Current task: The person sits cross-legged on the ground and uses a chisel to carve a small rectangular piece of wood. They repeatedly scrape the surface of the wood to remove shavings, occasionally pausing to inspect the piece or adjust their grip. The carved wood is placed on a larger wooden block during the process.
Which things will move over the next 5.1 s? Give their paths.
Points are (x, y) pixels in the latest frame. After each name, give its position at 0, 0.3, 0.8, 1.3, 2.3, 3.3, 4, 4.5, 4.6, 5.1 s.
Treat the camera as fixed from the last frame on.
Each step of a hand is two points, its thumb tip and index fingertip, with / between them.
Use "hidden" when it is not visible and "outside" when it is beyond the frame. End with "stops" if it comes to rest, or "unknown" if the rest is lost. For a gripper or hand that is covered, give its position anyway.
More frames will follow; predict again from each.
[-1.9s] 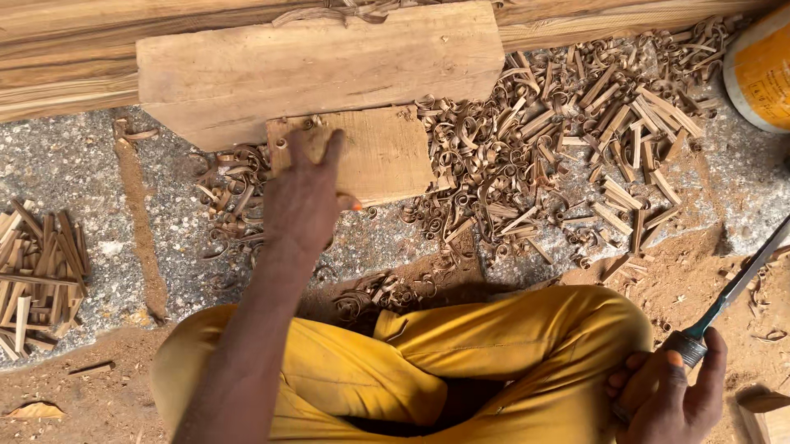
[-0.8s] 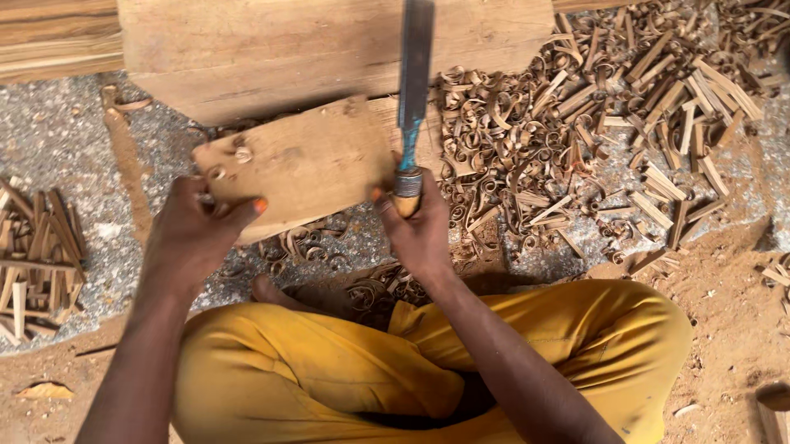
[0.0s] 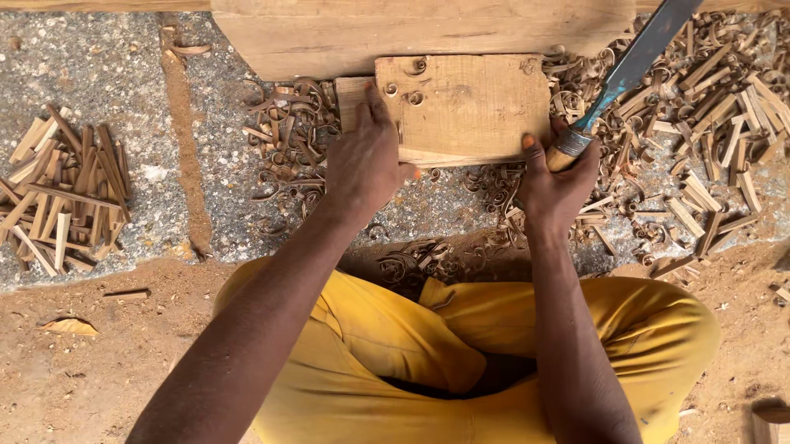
wide chisel with blue neck: (600, 106) (578, 103) (568, 94) (562, 98) (561, 103) (553, 100) (579, 160) (510, 200) (505, 203) (530, 193)
small thin wooden stick: hidden hidden hidden hidden hidden (450, 115) (461, 112) (446, 110) (444, 108) (442, 80)
left hand: (422, 173)/(364, 82) (414, 175)/(367, 83) (387, 150)/(386, 77) (400, 170)/(381, 64) (413, 106)/(403, 67) (446, 120)/(454, 78) (437, 102)/(444, 74) (427, 99)/(434, 79) (427, 98)/(433, 78) (427, 108)/(431, 98)
right hand: (525, 136)/(555, 128) (510, 156)/(549, 126) (501, 150)/(539, 127) (501, 152)/(532, 145) (498, 156)/(531, 147) (496, 155)/(533, 139) (523, 219)/(539, 217) (483, 262)/(501, 264) (480, 262)/(498, 263) (496, 252)/(512, 257)

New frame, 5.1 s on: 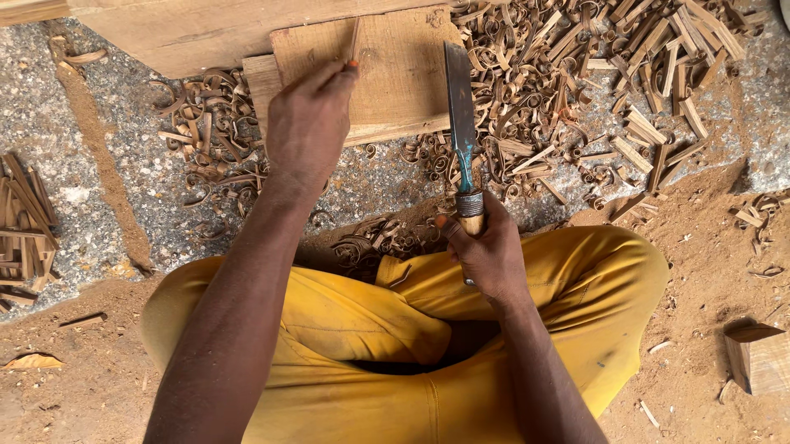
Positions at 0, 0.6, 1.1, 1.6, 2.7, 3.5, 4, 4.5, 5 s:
wide chisel with blue neck: (464, 153) (448, 160) (433, 164) (399, 165) (397, 164) (383, 124) (400, 114) (415, 175) (400, 159)
small thin wooden stick: (354, 44) (366, 40) (364, 44) (367, 51) (368, 58) (368, 58) (368, 58) (365, 46) (364, 49)
left hand: (347, 78)/(349, 66) (359, 81)/(365, 54) (345, 85)/(364, 49) (344, 87)/(364, 51) (376, 104)/(402, 67) unknown
right hand: (438, 219)/(456, 220) (437, 220)/(459, 195) (432, 225)/(450, 180) (406, 231)/(417, 185) (401, 226)/(407, 182) (375, 142)/(376, 128) (398, 177)/(414, 140) (417, 233)/(429, 197) (405, 218)/(412, 179)

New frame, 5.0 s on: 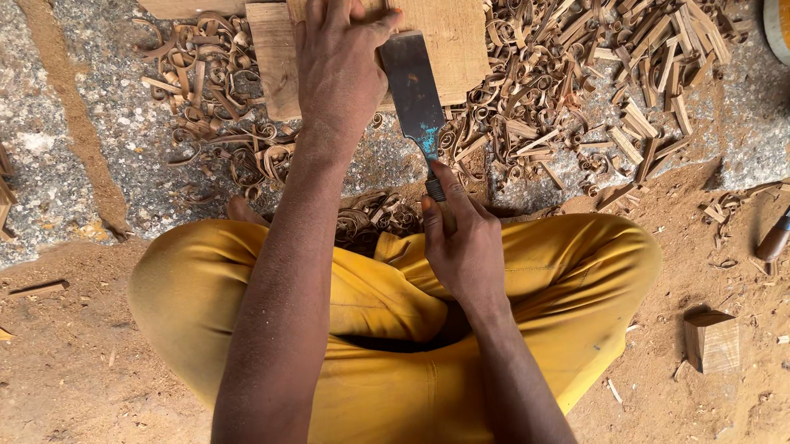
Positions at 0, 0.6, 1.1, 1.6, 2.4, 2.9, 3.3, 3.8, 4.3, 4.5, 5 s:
wide chisel with blue neck: (427, 138) (425, 105) (415, 54) (455, 140) (449, 137) (430, 142) (425, 136) (418, 80) (396, 39) (389, 25) (475, 120)
small thin wooden stick: (390, 10) outside outside outside outside (396, 2) (395, 3) (399, 14) (398, 9) (398, 7) (397, 2)
left hand: (377, 55)/(392, 19) (408, 109)/(413, 69) (393, 62)/(405, 19) (372, 44)/(388, 11) (382, 49)/(393, 20) (373, 53)/(395, 15) (373, 46)/(395, 16) (418, 121)/(417, 90) (399, 52)/(402, 34) (403, 61)/(405, 55) (395, 56)/(400, 21)
right hand: (427, 203)/(438, 160) (427, 178)/(432, 130) (406, 132)/(415, 90) (446, 205)/(465, 169) (441, 205)/(458, 161) (428, 211)/(441, 169) (422, 206)/(435, 159) (426, 206)/(435, 164) (404, 124)/(405, 104) (405, 114)/(409, 96) (465, 183)/(481, 147)

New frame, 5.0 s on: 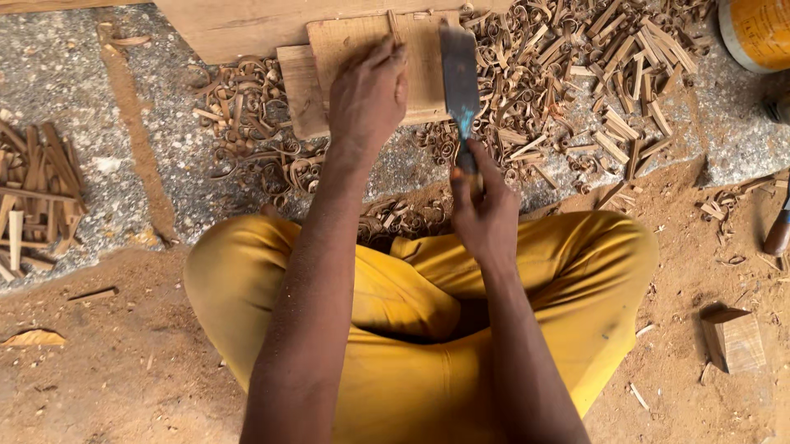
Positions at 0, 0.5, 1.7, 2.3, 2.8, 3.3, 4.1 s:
wide chisel with blue neck: (463, 116) (443, 128) (428, 130) (426, 105) (392, 30) (451, 114) (449, 135)
left hand: (394, 75)/(397, 47) (386, 64)/(398, 38) (380, 73)/(388, 18) (403, 83)/(409, 49) (407, 75)/(415, 38) (391, 69)/(392, 29) (398, 64)/(395, 38)
right hand: (458, 169)/(470, 140) (439, 187)/(451, 147) (429, 184)/(439, 150) (425, 167)/(432, 130) (413, 140)/(417, 103) (447, 165)/(458, 138) (446, 193)/(458, 157)

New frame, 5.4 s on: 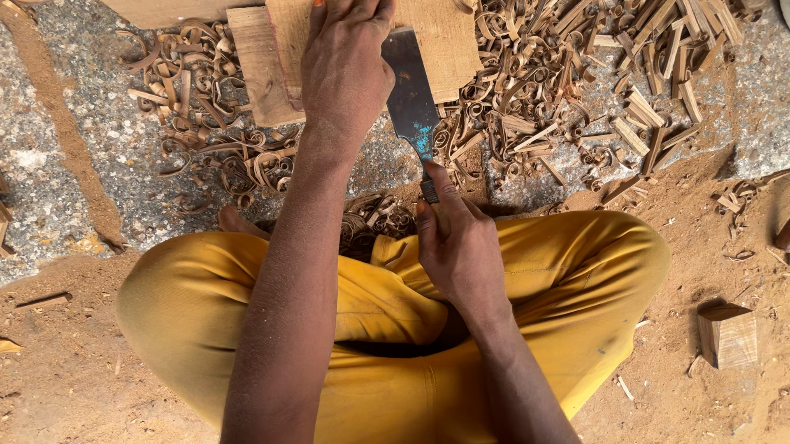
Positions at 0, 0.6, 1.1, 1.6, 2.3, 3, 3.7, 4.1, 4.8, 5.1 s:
wide chisel with blue neck: (421, 136) (387, 18) (462, 98) (428, 153) (426, 153) (423, 148) (431, 140) (423, 140) stops
small thin wooden stick: (391, 12) (392, 13) (392, 13) (390, 25) stops
left hand: (367, 48)/outside (403, 75)/(410, 43) (345, 51)/outside (358, 53)/outside (357, 61)/outside (364, 57)/(381, 6) (368, 54)/(376, 15) (366, 53)/(377, 7) (373, 51)/(376, 20) (374, 53)/(375, 24)
right hand: (422, 207)/(431, 159) (406, 161)/(409, 122) (445, 170)/(460, 133) (430, 219)/(440, 177) (431, 221)/(443, 177) (425, 213)/(434, 169) (430, 209)/(439, 164) (421, 207)/(432, 163) stops

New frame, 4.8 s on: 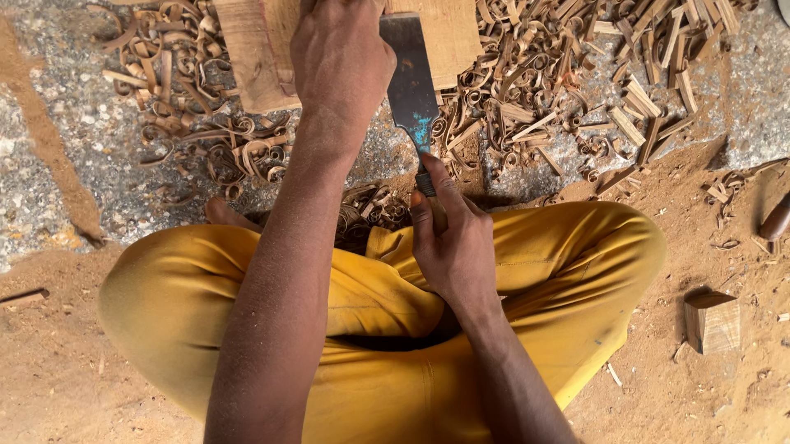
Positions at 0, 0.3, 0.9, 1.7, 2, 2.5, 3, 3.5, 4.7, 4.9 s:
wide chisel with blue neck: (418, 127) (419, 129) (419, 127) (429, 145) (417, 132) (450, 133) (439, 134) (430, 154) (462, 151) (463, 153)
left hand: (367, 33)/outside (369, 35)/(369, 3) (366, 33)/outside (364, 33)/outside (362, 25)/outside (350, 23)/outside (354, 10)/outside (370, 22)/(372, 3) (378, 21)/outside (381, 15)/outside
right hand: (417, 200)/(429, 156) (414, 199)/(427, 155) (417, 197)/(428, 151) (427, 214)/(438, 171) (417, 207)/(424, 163) (443, 203)/(457, 158) (425, 204)/(440, 160) (426, 222)/(440, 178) (448, 223)/(470, 177) (450, 224)/(471, 178)

